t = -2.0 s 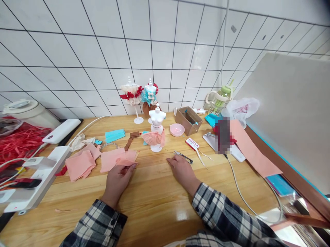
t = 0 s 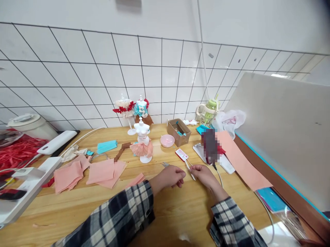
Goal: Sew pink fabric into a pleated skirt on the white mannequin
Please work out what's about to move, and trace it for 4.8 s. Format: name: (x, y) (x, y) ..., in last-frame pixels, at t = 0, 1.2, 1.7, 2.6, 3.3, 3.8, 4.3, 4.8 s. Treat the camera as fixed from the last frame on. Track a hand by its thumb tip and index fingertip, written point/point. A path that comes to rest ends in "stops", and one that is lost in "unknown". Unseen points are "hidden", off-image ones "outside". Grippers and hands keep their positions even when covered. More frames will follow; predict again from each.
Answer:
small red and white card: (181, 154) (181, 154) (181, 154) (182, 157) (180, 152) (180, 154) (165, 159) (161, 159)
left hand: (186, 175)/(186, 180) (185, 168)/(186, 173) (185, 171)/(185, 176) (188, 185)/(190, 187) (152, 195)/(155, 195) (151, 198)/(155, 199) (153, 199)/(157, 202) (153, 197)/(157, 199)
right hand: (189, 170)/(190, 174) (194, 169)/(192, 162) (186, 169)/(185, 169) (186, 166)/(186, 167) (185, 163)/(190, 151) (187, 162)/(190, 152) (174, 162)/(177, 154) (176, 162)/(174, 156)

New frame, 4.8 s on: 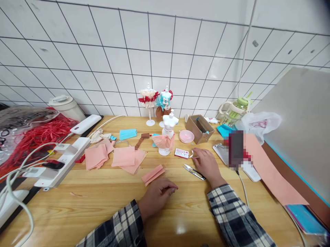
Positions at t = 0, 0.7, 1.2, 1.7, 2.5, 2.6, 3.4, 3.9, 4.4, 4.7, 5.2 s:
thin white tape strip: hidden (174, 170) (167, 168) (169, 171) (188, 162) (184, 164) (170, 172) (170, 173) (168, 173) (170, 177) (169, 176)
left hand: (174, 189)/(177, 191) (169, 178)/(172, 167) (158, 175)/(164, 164) (162, 177)/(167, 166) (173, 193)/(174, 198) (172, 191)/(174, 194) (167, 179)/(170, 181) (166, 180)/(169, 181) (166, 179)/(171, 179) (168, 181)/(171, 183) (168, 182)/(172, 183)
right hand: (194, 158)/(193, 151) (197, 165)/(197, 158) (175, 175)/(172, 174) (175, 178)/(172, 178) (194, 163)/(194, 165) (189, 165)/(189, 168) (173, 180)/(170, 179) (172, 181)/(170, 180) (172, 178)/(170, 177) (173, 175)/(173, 179) (172, 180)/(171, 183)

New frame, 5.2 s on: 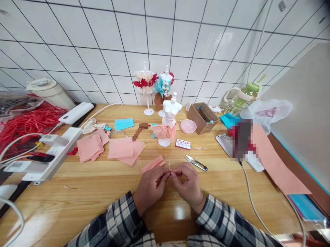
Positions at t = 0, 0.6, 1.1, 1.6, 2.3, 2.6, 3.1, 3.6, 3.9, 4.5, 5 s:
thin white tape strip: (170, 168) (170, 166) (168, 166) (167, 164) (172, 172) (176, 171) (213, 126) (209, 111) hidden hidden hidden
left hand: (168, 175)/(172, 175) (168, 174)/(172, 175) (164, 172)/(168, 172) (167, 172)/(172, 177) (168, 178)/(173, 181) (170, 185)/(176, 188) (170, 185)/(176, 187) (167, 187)/(175, 182) (154, 172)/(167, 180) (167, 176)/(167, 182) (171, 177)/(166, 185)
right hand: (173, 173)/(172, 175) (172, 171)/(171, 175) (170, 175)/(166, 173) (170, 173)/(167, 172) (175, 169)/(175, 173) (181, 162)/(182, 165) (218, 122)/(219, 123) (213, 118)/(212, 114) (183, 160)/(177, 155) (173, 173)/(173, 174) (193, 180)/(185, 179)

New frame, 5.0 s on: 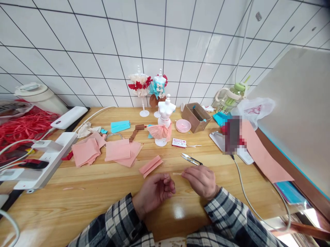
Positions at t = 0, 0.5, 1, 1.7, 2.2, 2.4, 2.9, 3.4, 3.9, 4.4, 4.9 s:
pink fabric piece: (151, 166) (151, 166) (151, 166) (151, 166) (152, 165) (152, 165) (155, 165) (153, 172) (150, 174) (154, 168) (156, 169)
left hand: (169, 174)/(164, 182) (187, 186)/(185, 179) (192, 181)/(188, 172) (188, 180)/(186, 176) (169, 173)/(168, 169) (150, 167)/(148, 166) (148, 161)/(149, 167) (147, 161)/(146, 169) (149, 154)/(145, 164) (149, 149)/(146, 154) (153, 181)/(152, 183)
right hand: (189, 176)/(182, 175) (197, 160)/(194, 160) (195, 161)/(194, 161) (198, 163)/(198, 152) (199, 162)/(202, 149) (188, 167)/(186, 157) (158, 168)/(157, 157) (166, 169)/(161, 168) (167, 185)/(163, 189) (158, 195)/(151, 180) (164, 191)/(162, 186)

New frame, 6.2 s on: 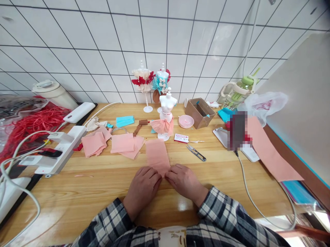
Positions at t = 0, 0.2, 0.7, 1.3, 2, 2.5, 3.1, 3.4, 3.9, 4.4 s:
pink fabric piece: (157, 157) (156, 157) (157, 157) (159, 158) (158, 160) (159, 162) (160, 165) (160, 166) (160, 169) (161, 171)

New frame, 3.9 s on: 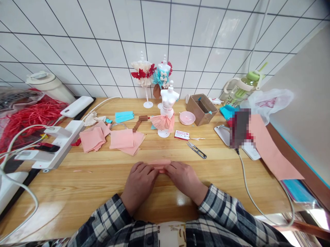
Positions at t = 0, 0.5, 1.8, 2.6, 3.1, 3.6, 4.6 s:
pink fabric piece: (160, 165) (160, 167) (164, 172) (166, 170) (165, 162) (168, 162) (160, 163)
black-handled thread snips: (197, 150) (197, 150) (197, 150) (197, 150) (197, 150) (197, 150) (191, 146)
left hand: (156, 173)/(159, 173) (155, 173)/(159, 173) (155, 175)/(160, 174) (166, 171)/(168, 170) (164, 165)/(167, 167) (167, 162)/(170, 165) (163, 160)/(165, 163)
right hand: (167, 172)/(168, 173) (168, 171)/(169, 174) (170, 172)/(170, 174) (172, 172)/(170, 173) (171, 169)/(166, 159) (171, 163)/(167, 162) (195, 149)/(194, 148)

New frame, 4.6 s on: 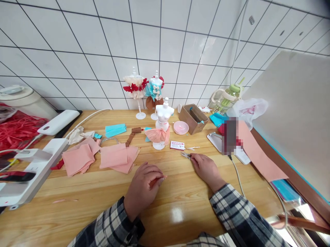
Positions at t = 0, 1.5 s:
right hand: (193, 159)/(191, 158) (162, 174)/(164, 177)

